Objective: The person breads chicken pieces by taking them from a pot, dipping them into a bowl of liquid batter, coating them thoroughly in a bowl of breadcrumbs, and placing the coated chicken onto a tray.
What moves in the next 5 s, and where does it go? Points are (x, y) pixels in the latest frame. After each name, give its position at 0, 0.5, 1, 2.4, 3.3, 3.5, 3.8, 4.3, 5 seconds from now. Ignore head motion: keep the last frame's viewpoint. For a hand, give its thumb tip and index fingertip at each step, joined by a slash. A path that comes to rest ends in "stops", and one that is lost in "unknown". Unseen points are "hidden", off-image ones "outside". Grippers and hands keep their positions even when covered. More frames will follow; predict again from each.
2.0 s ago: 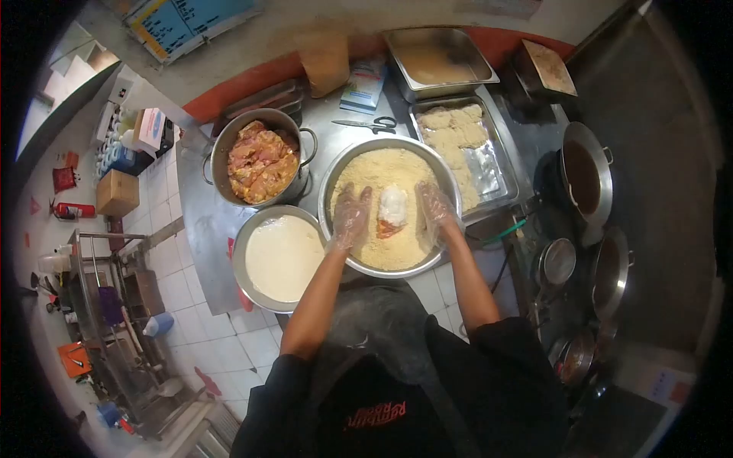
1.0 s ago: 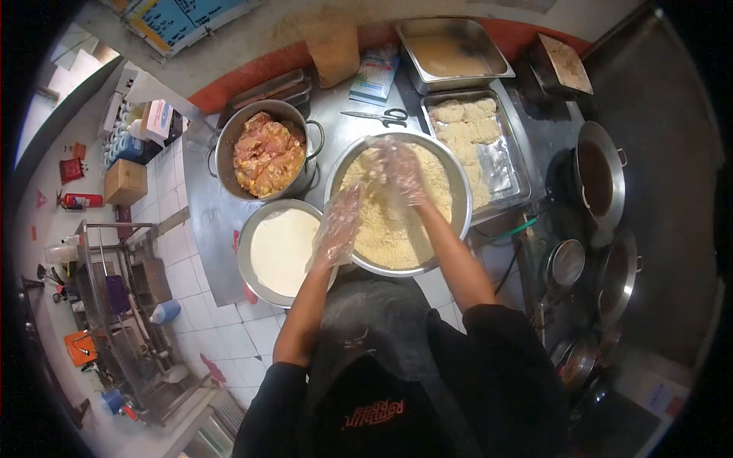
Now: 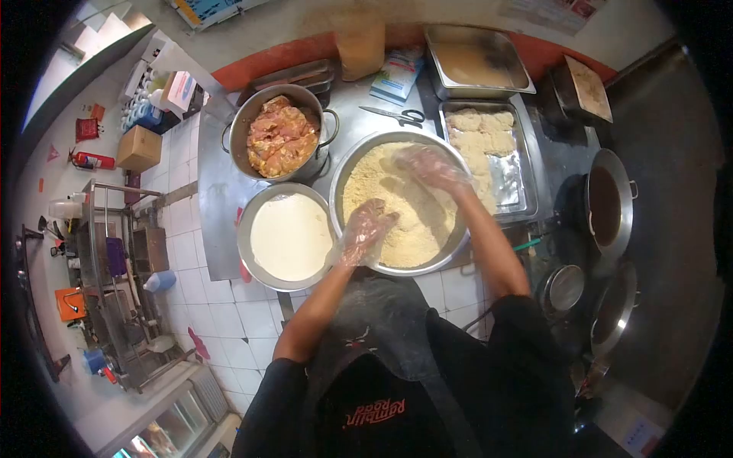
chicken piece: hidden (412, 214) (412, 194) hidden (422, 197) (406, 198) (449, 192) (511, 164) (499, 164)
left hand: (398, 217)/(382, 207) (407, 229)/(395, 207) (392, 225)/(400, 209) (356, 211)/(358, 203) (421, 188)/(408, 158) (399, 193)/(386, 173) (384, 213)/(379, 201) (398, 216)/(386, 203) (425, 204)/(410, 193)
right hand: (398, 158)/(398, 156) (427, 220)/(427, 211) (431, 221)/(433, 190) (354, 187)/(351, 171) (467, 190)/(449, 183) (438, 188)/(417, 181) (464, 190)/(463, 183) (518, 157)/(514, 155) (505, 159)/(511, 153)

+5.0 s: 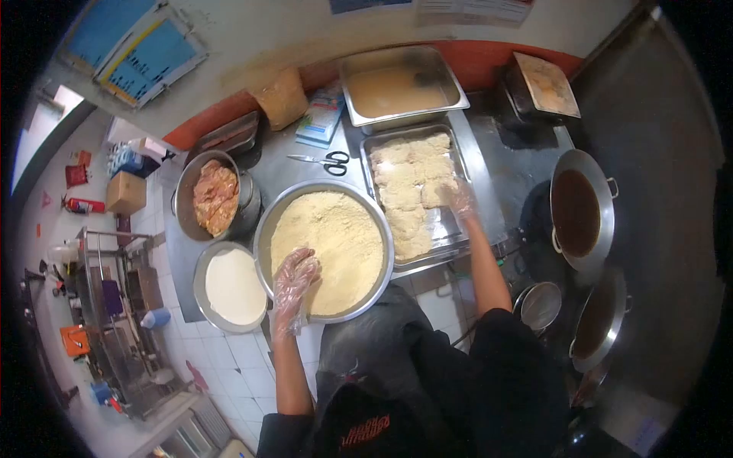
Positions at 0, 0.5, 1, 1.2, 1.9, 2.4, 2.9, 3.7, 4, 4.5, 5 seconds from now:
chicken piece: hidden hidden hidden hidden hidden hidden (175, 243) (212, 292) (194, 297) (186, 314) (195, 300)
left hand: (315, 264)/(308, 252) (320, 277)/(311, 260) (386, 284)/(383, 269) (378, 285)/(381, 272) (290, 290)/(288, 274) (207, 330)/(206, 319) (176, 273)/(183, 259) (194, 292)/(201, 284) (183, 308)/(188, 297) (173, 309)/(167, 293) (189, 308)/(198, 298)
right hand: (441, 187)/(452, 177) (455, 195)/(458, 191) (390, 205)/(349, 180) (386, 186)/(345, 166) (306, 225)/(316, 219) (213, 196)/(216, 191) (175, 243)/(178, 238) (219, 291)/(227, 286) (212, 303)/(221, 282) (179, 316)/(185, 308) (200, 300)/(210, 289)

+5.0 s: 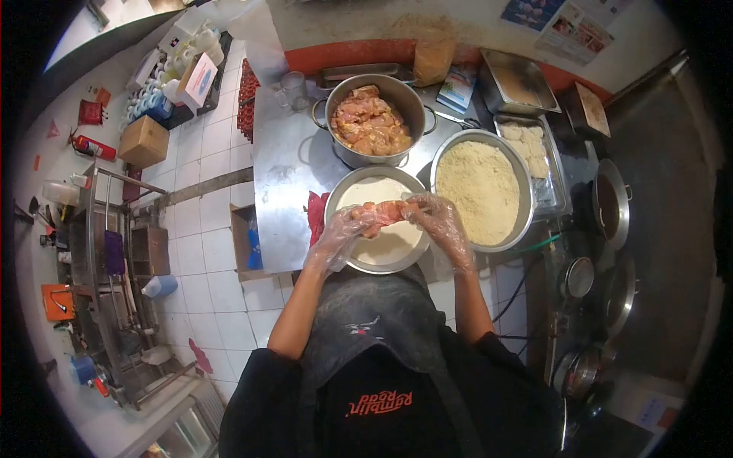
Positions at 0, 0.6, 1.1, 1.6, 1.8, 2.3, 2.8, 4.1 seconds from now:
chicken piece: (381, 214) (374, 214) (392, 192) (387, 207) (386, 201) (386, 198) (381, 206) (500, 192)
left hand: (376, 222)/(379, 214) (364, 215)/(356, 209) (355, 218)/(348, 211) (344, 227)/(339, 218) (344, 228)/(340, 221) (344, 230)/(339, 224) (346, 240)/(342, 231) (417, 226)/(411, 215)
right hand: (407, 209)/(409, 200) (394, 211)/(394, 206) (393, 200)/(391, 193) (388, 211)/(389, 206) (396, 197)/(398, 191) (391, 197)/(395, 185) (387, 207)/(390, 196) (513, 224)/(513, 212)

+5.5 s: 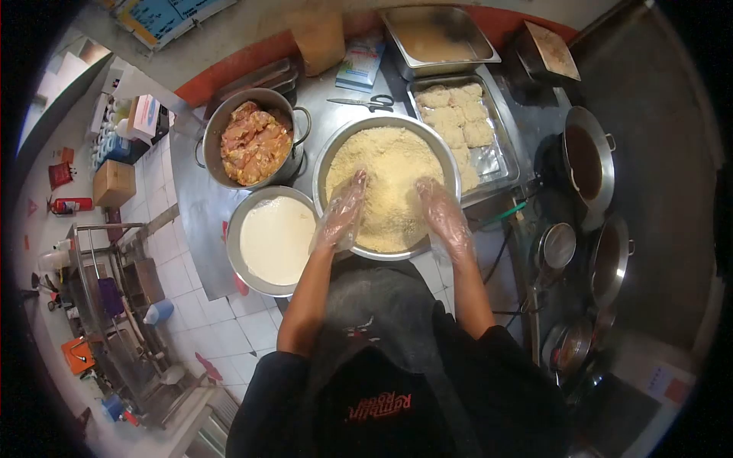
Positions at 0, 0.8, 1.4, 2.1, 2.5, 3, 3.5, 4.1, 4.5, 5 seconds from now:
chicken piece: hidden hidden hidden (391, 186) (387, 180) hidden hidden (407, 164) (405, 165) (486, 134)
left hand: (345, 190)/(360, 176) (326, 211)/(322, 191) (400, 215)/(371, 195) (386, 203)/(385, 179) (399, 221)/(381, 207) (362, 209)/(352, 194) (353, 207)/(345, 198) (404, 174)/(378, 161) (404, 171)/(382, 153) (381, 204)/(369, 197)
right hand: (418, 185)/(423, 180) (364, 174)/(354, 180) (393, 161)/(384, 157) (409, 193)/(400, 176) (397, 222)/(409, 210) (364, 145)/(366, 139) (353, 152)/(344, 153) (435, 118)/(416, 126) (417, 153)/(398, 151) (491, 129)/(478, 125)

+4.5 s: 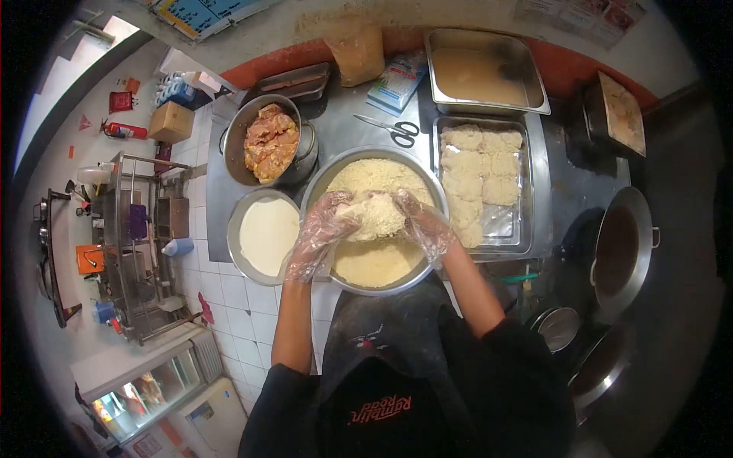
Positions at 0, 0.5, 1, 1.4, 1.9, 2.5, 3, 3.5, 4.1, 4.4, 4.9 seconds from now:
chicken piece: (372, 216) (472, 209) (496, 217) stops
chicken piece with yellow skin: hidden hidden hidden hidden hidden hidden (241, 151) (234, 225) (249, 239) (237, 240) (258, 255)
left hand: (359, 226)/(351, 199) (347, 243)/(346, 230) (358, 243)/(357, 230) (372, 248)/(366, 231) (312, 280)/(312, 256) (214, 281)/(211, 262) (220, 213)/(233, 197) (223, 229)/(221, 216) (236, 241)/(234, 235) (223, 239)/(222, 237) (218, 250)/(217, 243)
right hand: (392, 206)/(381, 196) (478, 204)/(473, 192) (505, 210)/(507, 201) (514, 212)/(525, 196) (342, 213)/(340, 207) (277, 156)/(283, 150) (239, 157)/(245, 145) (243, 228)/(252, 220) (259, 237)/(268, 231) (237, 235)/(246, 230) (258, 251)/(259, 249)

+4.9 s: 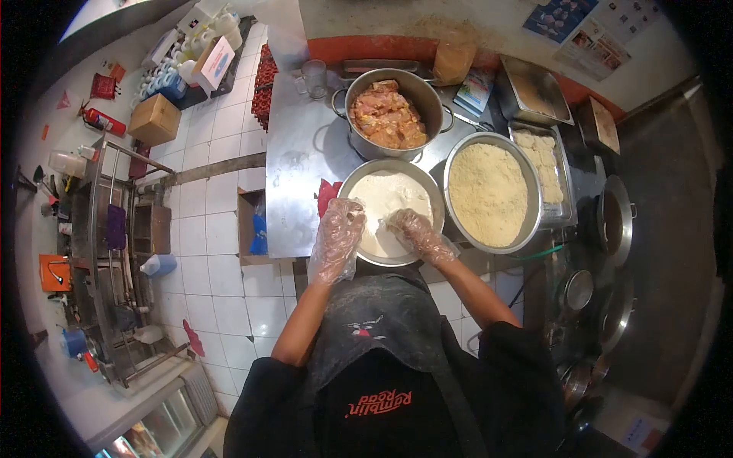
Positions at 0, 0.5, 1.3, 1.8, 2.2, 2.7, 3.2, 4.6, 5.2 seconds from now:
chicken piece with yellow skin: (392, 229) (394, 191) (397, 196) (400, 188) (399, 196) (388, 204) (391, 195) (499, 198) (495, 205)
left hand: (361, 217)/(358, 209) (364, 220)/(359, 210) (361, 220)/(356, 211) (364, 223)/(356, 213) (365, 227)/(356, 215) (354, 239)/(346, 229) (356, 242)/(349, 236) (490, 172)/(472, 158) (489, 183)/(474, 179)
right hand: (396, 222)/(391, 222) (400, 194)/(405, 186) (404, 194)/(407, 188) (410, 190)/(413, 182) (408, 197)/(413, 190) (394, 204)/(397, 198) (399, 202)/(402, 193) (511, 183)/(512, 179) (514, 192)/(510, 194)

